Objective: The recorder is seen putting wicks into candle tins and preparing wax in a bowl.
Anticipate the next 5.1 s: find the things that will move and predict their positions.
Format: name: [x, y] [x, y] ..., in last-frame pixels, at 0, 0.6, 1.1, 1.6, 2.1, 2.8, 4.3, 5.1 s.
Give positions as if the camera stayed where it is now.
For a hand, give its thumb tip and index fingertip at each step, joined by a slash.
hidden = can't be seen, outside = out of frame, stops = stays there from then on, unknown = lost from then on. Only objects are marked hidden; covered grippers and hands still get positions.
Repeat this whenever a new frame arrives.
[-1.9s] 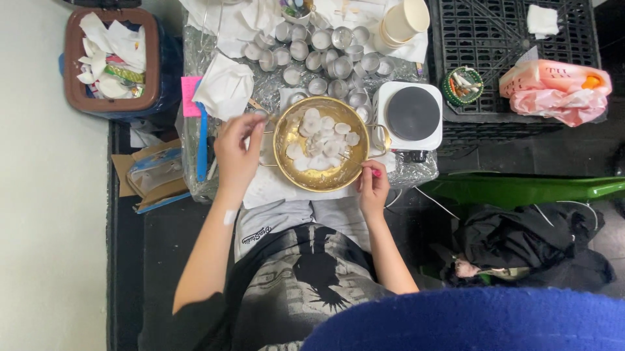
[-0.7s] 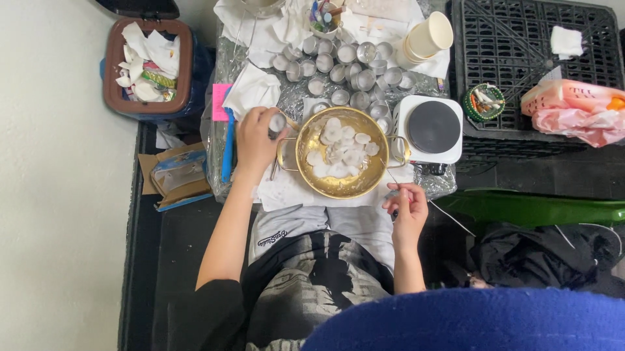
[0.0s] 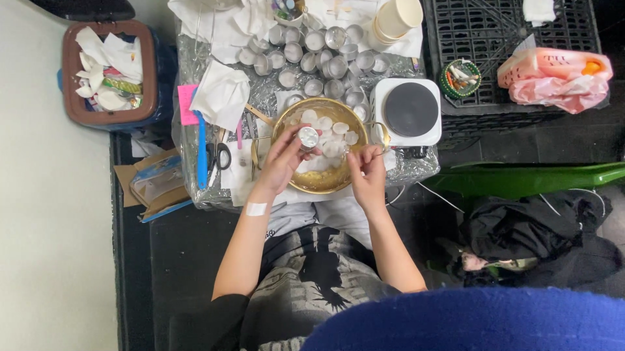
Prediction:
small silver candle tin: [308, 137] [315, 147] [308, 145] [311, 150] [312, 152] [316, 149] [415, 119] [413, 116]
metal pick with pink handle: [357, 159] [338, 157] [339, 155] [336, 158] [345, 152] [335, 153] hidden hidden
left hand: [298, 140]/[308, 126] [316, 149]/[317, 140] [297, 139]/[313, 130] [314, 158]/[320, 141] [314, 151]/[320, 136] [316, 159]/[321, 138] [316, 155]/[312, 129] [314, 151]/[312, 133]
right hand: [349, 156]/[363, 160] [325, 156]/[346, 162] [330, 151]/[349, 160] [323, 156]/[342, 161] [342, 151]/[343, 163] [322, 154]/[328, 148] [412, 128]/[416, 126] [343, 146]/[341, 155]

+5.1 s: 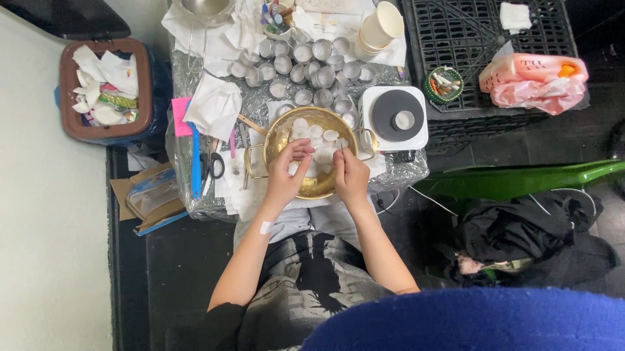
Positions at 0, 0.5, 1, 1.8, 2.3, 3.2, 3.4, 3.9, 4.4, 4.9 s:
small silver candle tin: [278, 89] [284, 90] [289, 92] [303, 120] [307, 137] [315, 136] [316, 134] [297, 130] [288, 128] [284, 126]
metal pick with pink handle: hidden hidden hidden [335, 141] [325, 145] [329, 147] [329, 148] [329, 136] [318, 142] [367, 170]
left hand: [310, 158]/[308, 141] [283, 103]/[282, 80] [281, 98]/[283, 92] [290, 125]/[299, 108] [299, 138]/[305, 126] [303, 141]/[305, 131] [311, 147]/[310, 129] [288, 131]/[297, 122] [275, 126]/[296, 121] [271, 125]/[289, 119]
right hand: [338, 153]/[336, 161] [344, 157]/[338, 164] [341, 159]/[336, 166] [346, 144]/[332, 141] [320, 150]/[321, 141] [321, 148]/[323, 145] [323, 149]/[324, 147] [332, 143]/[322, 141] [320, 147]/[312, 143] [368, 174]/[366, 167]

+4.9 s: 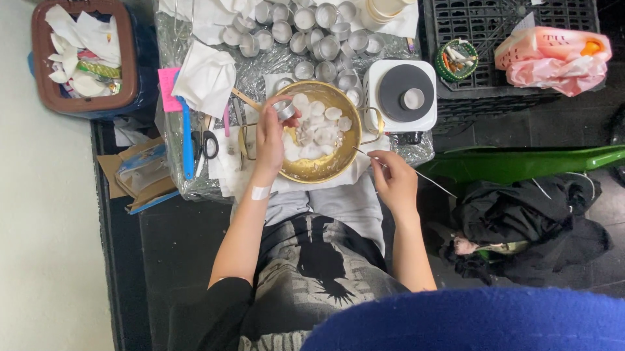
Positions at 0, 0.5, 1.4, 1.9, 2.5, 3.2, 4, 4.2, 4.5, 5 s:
small silver candle tin: [284, 109] [288, 109] [289, 110] [289, 109] [291, 111] [292, 111] [292, 110] [294, 111] [295, 115] [313, 148]
metal pick with pink handle: [372, 158] [373, 159] [371, 160] [367, 157] [369, 158] [369, 159] [370, 156] [372, 157] [363, 151] [352, 150]
left hand: [269, 107]/[289, 100] [275, 107]/[294, 101] [276, 107]/[295, 102] [276, 106]/[294, 102] [280, 108]/[296, 103] [281, 108]/[297, 103] [281, 107]/[297, 102] [282, 108]/[298, 103] [298, 116]/[298, 103] [333, 148]/[332, 143]
right hand: [373, 162]/[371, 154] [377, 165]/[374, 158] [377, 166]/[375, 161] [376, 163]/[372, 156] [377, 165]/[374, 158] [377, 168]/[375, 160] [379, 163]/[374, 156] [380, 163]/[376, 155] [373, 156]/[369, 149] [361, 155]/[356, 148]

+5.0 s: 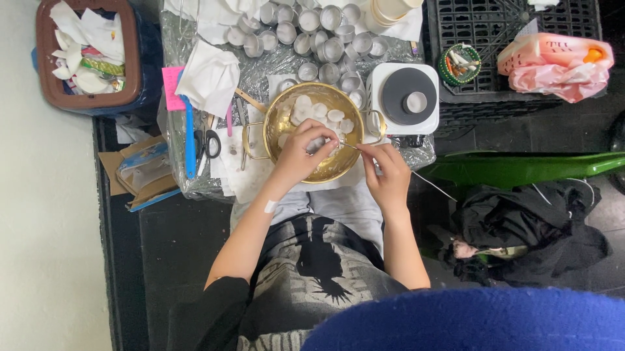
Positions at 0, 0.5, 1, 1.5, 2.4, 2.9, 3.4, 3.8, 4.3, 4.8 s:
small silver candle tin: [316, 144] [309, 138] [300, 120] [297, 114] stops
metal pick with pink handle: [355, 146] [353, 144] [348, 140] [327, 119] [315, 128] [316, 125] stops
left hand: [336, 144]/[335, 139] [327, 136]/[323, 134] [307, 123]/[306, 106] [292, 117]/[304, 100] [284, 108]/[308, 102] [284, 108]/[307, 104] [279, 107]/[308, 109] [283, 108]/[307, 105] [282, 108]/[311, 108] [290, 113]/[309, 103]
right hand: [364, 152]/[360, 144] [362, 150]/[359, 142] [355, 147]/[351, 140] [330, 126]/[327, 120] [319, 134]/[318, 128] stops

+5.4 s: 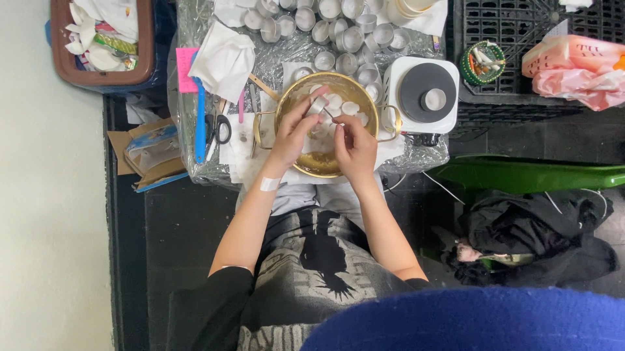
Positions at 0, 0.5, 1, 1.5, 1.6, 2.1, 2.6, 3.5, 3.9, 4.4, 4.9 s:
small silver candle tin: [317, 106] [315, 105] [318, 105] [318, 105] [317, 106] [319, 107] [319, 108] [319, 110] [313, 113] [316, 114] [405, 78]
metal pick with pink handle: [333, 117] [334, 116] [335, 116] [332, 116] [331, 118] [331, 118] [329, 122] [332, 124] [358, 129] [386, 162] [406, 173]
left hand: [316, 116]/[326, 89] [318, 120]/[324, 87] [319, 119]/[324, 88] [320, 117]/[324, 87] [319, 118]/[324, 88] [321, 118]/[324, 88] [321, 119]/[325, 89] [323, 121]/[326, 91] [314, 120]/[322, 103] [323, 119]/[328, 110] [404, 93]/[413, 56]
right hand: [339, 126]/[337, 121] [342, 125]/[339, 120] [341, 125]/[338, 122] [339, 126]/[336, 125] [339, 128]/[335, 127] [339, 126]/[335, 125] [336, 129]/[334, 129] [339, 130]/[337, 131] [361, 139]/[362, 124] [395, 170]/[390, 160] [408, 177]/[408, 168]

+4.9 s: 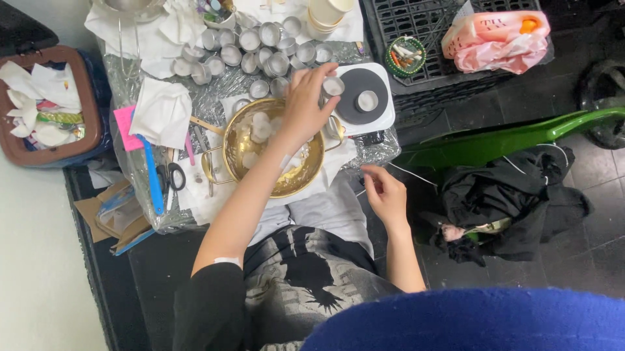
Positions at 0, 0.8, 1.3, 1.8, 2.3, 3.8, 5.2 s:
small silver candle tin: [333, 86] [352, 95] stops
metal pick with pink handle: [364, 172] [411, 159] [408, 105] [409, 99] [395, 96] [406, 100] [406, 96]
left hand: [338, 99]/[335, 64] [282, 175]/[273, 156] [303, 194]/[290, 167] stops
right hand: [367, 176]/[365, 166] [401, 149]/[402, 141] [410, 94]/[397, 103] [410, 88]/[399, 97] [387, 86]/[384, 93] [402, 89]/[396, 99] [401, 85]/[394, 96]

